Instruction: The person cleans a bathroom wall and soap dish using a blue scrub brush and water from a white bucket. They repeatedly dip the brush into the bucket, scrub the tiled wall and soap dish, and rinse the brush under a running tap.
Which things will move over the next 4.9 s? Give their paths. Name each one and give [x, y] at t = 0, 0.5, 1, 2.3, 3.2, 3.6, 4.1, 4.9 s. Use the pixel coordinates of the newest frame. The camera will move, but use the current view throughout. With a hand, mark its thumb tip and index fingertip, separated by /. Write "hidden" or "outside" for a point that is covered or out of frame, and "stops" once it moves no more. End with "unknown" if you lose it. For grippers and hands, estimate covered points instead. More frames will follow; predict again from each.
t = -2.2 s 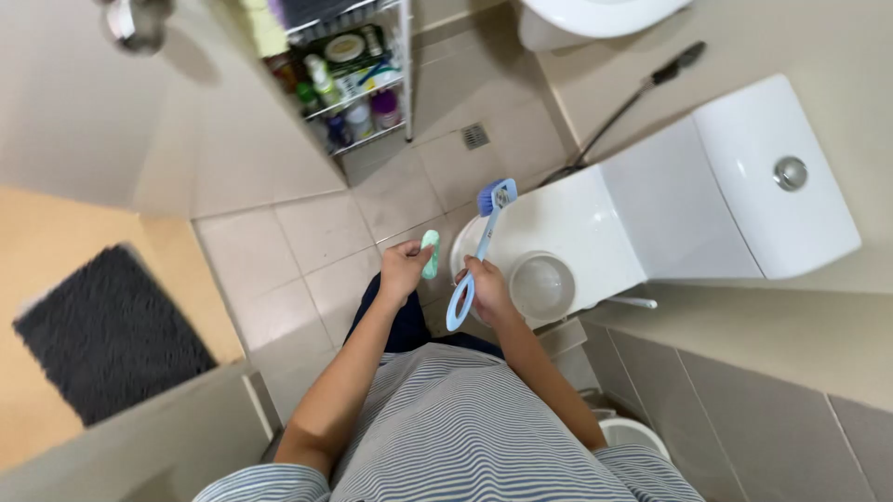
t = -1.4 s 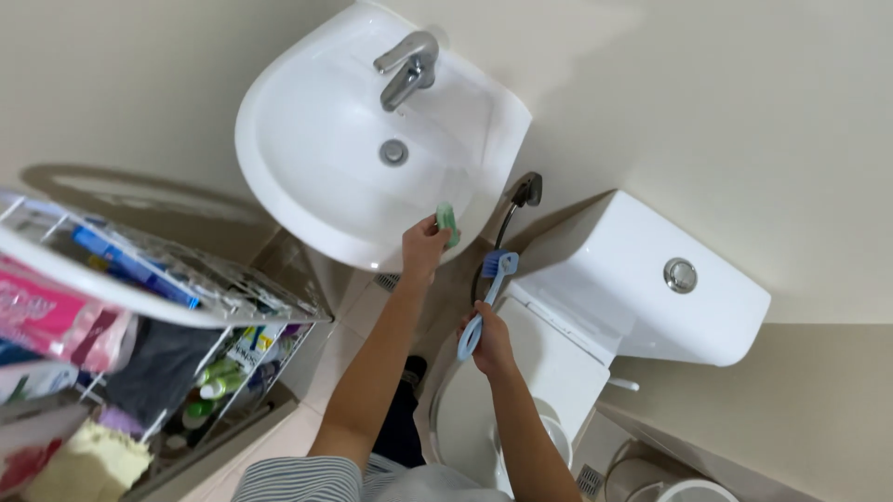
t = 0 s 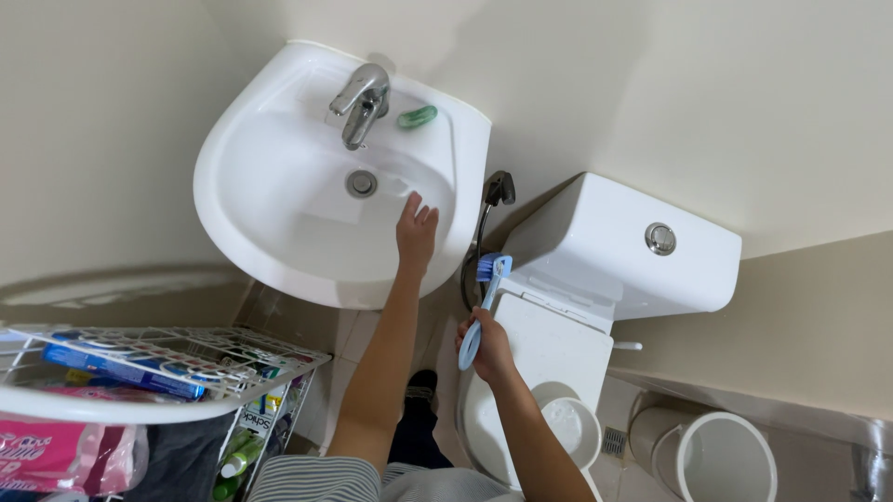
blue long-handled scrub brush: [486, 307] [530, 373] outside outside outside outside outside outside
left hand: [435, 212]/[416, 196] [505, 342]/[493, 311] outside outside outside outside outside outside
right hand: [476, 308]/[473, 321] [519, 383]/[512, 393] outside outside outside outside outside outside

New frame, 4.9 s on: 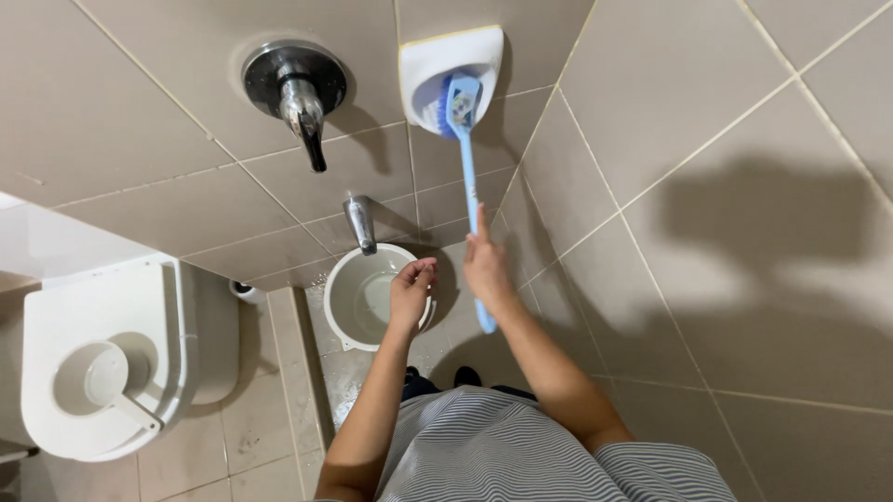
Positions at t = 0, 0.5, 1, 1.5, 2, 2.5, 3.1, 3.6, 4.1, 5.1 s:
blue long-handled scrub brush: [472, 198] [395, 196] [421, 196] [407, 220] [441, 198] [477, 189] [487, 195] [478, 200] [456, 195] [480, 164]
left hand: [429, 267]/[435, 262] [352, 279]/[360, 272] [360, 273]/[368, 268] [374, 271]/[382, 267] [377, 262]/[378, 253] [400, 267]/[396, 251] [414, 261]/[412, 252] [412, 265]/[409, 254] [410, 267]/[407, 257] [395, 272]/[393, 263]
right hand: [468, 238]/[485, 203] [386, 213]/[396, 188] [428, 215]/[415, 191] [398, 261]/[420, 229] [444, 245]/[453, 208] [484, 231]/[492, 206] [500, 228]/[499, 204] [488, 220]/[477, 245] [463, 212]/[442, 241] [479, 198]/[480, 216]

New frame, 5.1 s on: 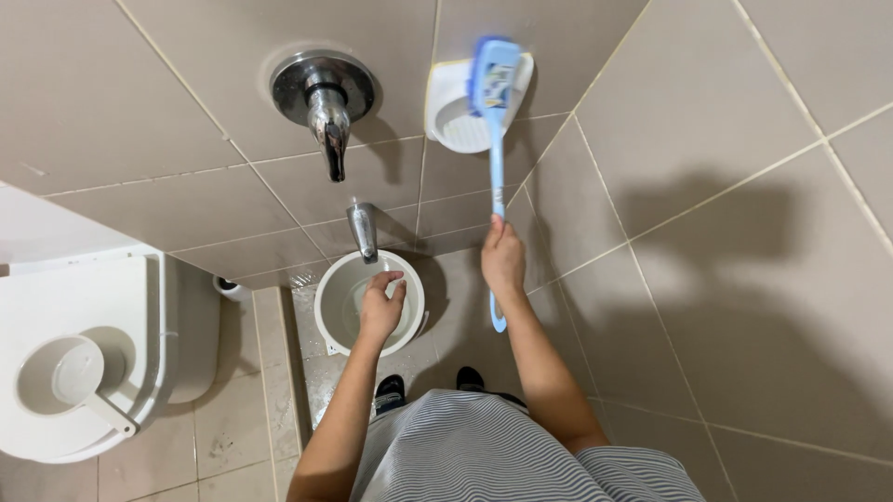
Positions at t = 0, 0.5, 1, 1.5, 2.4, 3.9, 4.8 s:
blue long-handled scrub brush: [497, 184] [521, 181] [499, 194] [496, 203] [504, 243] [497, 206] [457, 196]
left hand: [402, 284]/[399, 274] [404, 282]/[401, 273] [409, 282]/[406, 274] [413, 285]/[411, 276] [404, 283]/[401, 275] [397, 296]/[395, 286] [370, 306]/[369, 298]
right hand: [494, 216]/[492, 234] [516, 209]/[509, 231] [493, 223]/[487, 239] [502, 213]/[481, 236] [506, 269]/[516, 244] [498, 239]/[509, 210] [453, 209]/[460, 190]

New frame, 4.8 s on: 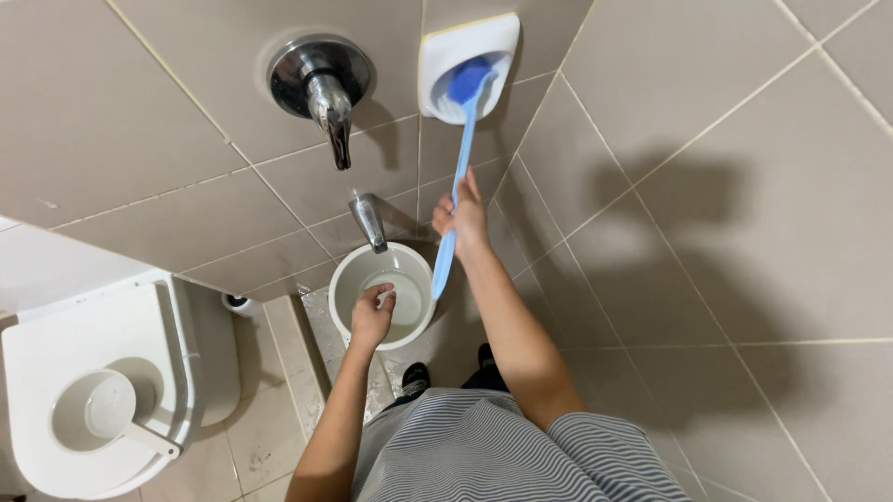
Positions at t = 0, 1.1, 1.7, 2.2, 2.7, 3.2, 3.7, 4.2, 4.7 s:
blue long-handled scrub brush: [462, 170] [469, 187] [519, 168] [510, 167] [501, 189] [475, 197] [465, 197] [458, 212] [498, 193]
left hand: [393, 295]/[390, 287] [393, 295]/[389, 287] [406, 298]/[403, 289] [404, 294]/[400, 284] [413, 289]/[411, 280] stops
right hand: [459, 183]/[463, 165] [476, 220]/[477, 173] [522, 197]/[525, 155] [517, 189]/[518, 150] [498, 201]/[506, 178] [488, 239]/[486, 192] [478, 202]/[471, 225] [453, 234]/[469, 197] [507, 211]/[498, 186]

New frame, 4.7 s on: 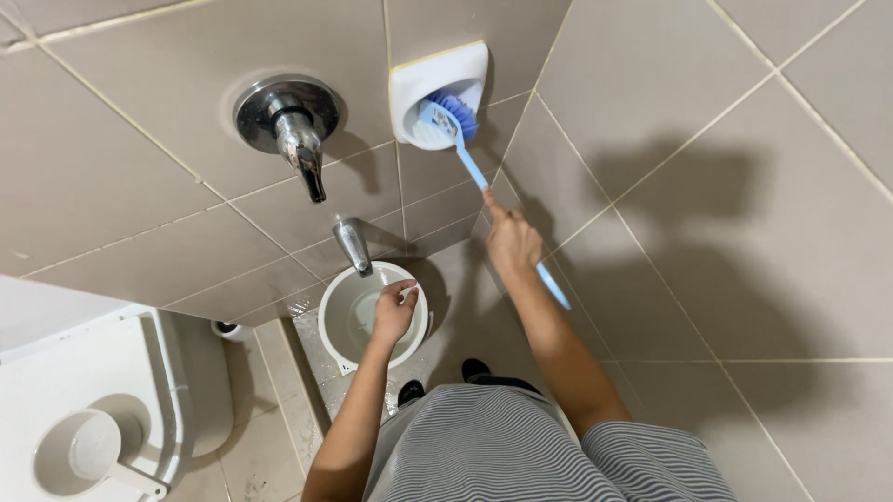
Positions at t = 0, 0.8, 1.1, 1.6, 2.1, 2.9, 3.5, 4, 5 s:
blue long-handled scrub brush: [488, 195] [486, 207] [484, 219] [490, 141] [477, 147] [505, 99] [446, 113] [505, 127] [472, 107]
right hand: [498, 213]/[488, 188] [491, 210]/[480, 207] [493, 223]/[487, 242] [494, 148]/[487, 185] [483, 156]/[475, 192] [493, 109]/[473, 145] [452, 138]/[451, 155] [500, 148]/[494, 173] [483, 121]/[478, 147]

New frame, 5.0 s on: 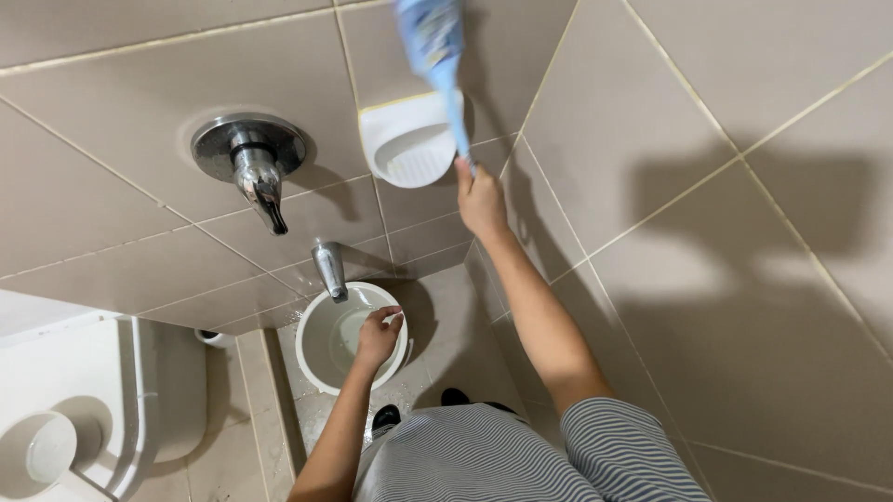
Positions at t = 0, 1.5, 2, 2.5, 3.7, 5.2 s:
blue long-handled scrub brush: [462, 142] [495, 182] [518, 150] [505, 162] [418, 166] [365, 178]
left hand: [400, 316]/[397, 310] [418, 313]/[416, 307] [434, 312]/[429, 307] [440, 319]/[435, 314] [354, 335]/[351, 327] [332, 348]/[331, 342]
right hand: [471, 157]/[467, 180] [489, 201]/[486, 215] [511, 171]/[507, 200] [504, 182]/[499, 210] [413, 191]/[417, 206] [365, 204]/[374, 211]

